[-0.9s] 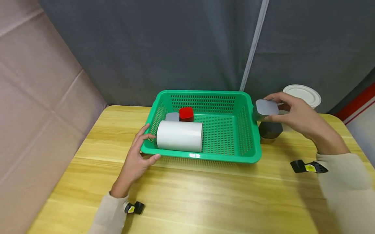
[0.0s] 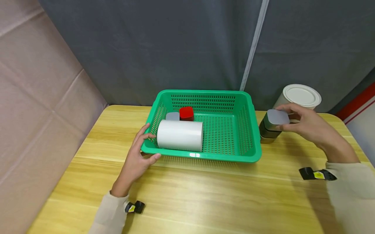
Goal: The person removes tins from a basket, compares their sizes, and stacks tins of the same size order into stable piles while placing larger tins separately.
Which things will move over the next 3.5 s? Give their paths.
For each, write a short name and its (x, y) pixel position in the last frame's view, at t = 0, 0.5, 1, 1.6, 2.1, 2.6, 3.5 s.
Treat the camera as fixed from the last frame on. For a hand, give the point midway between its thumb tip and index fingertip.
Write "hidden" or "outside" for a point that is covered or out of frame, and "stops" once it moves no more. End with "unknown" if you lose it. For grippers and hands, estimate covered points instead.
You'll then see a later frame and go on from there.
right hand: (278, 119) (277, 119) (280, 118) (280, 109) (259, 99) (229, 97) (200, 101)

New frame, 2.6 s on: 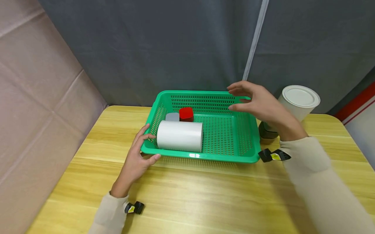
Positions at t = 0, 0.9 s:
right hand: (229, 98) (200, 101)

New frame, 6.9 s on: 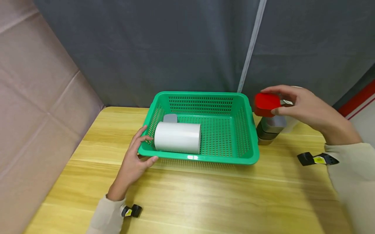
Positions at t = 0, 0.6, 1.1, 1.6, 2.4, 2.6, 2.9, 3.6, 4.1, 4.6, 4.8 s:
small red square tin: (267, 105) (280, 112) stops
right hand: (269, 101) (283, 108) (284, 110) (283, 109) (284, 108) (286, 107) (287, 102) (267, 97) (235, 99) (206, 97) (197, 97)

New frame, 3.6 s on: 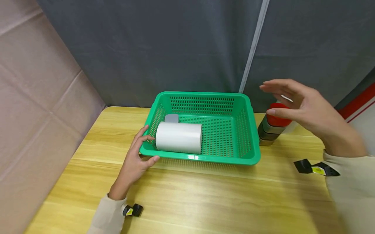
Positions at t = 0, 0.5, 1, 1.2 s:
right hand: (269, 98) (236, 99) (207, 97) (198, 97)

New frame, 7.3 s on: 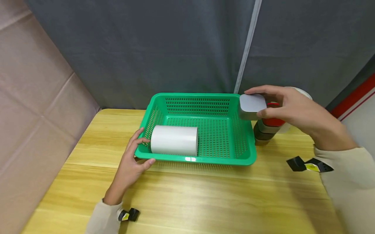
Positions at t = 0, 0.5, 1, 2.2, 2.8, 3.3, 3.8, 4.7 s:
small grey square tin: (252, 107) (276, 105) (283, 105) stops
right hand: (253, 104) (279, 101) (286, 100) (286, 100) (294, 95) (287, 93) (262, 101) (204, 124)

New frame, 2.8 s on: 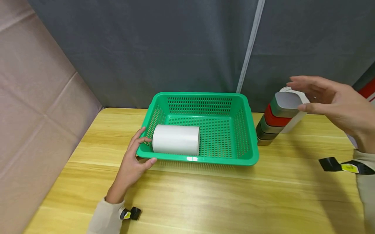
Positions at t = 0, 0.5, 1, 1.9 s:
right hand: (298, 94) (290, 93) (265, 101) (206, 123)

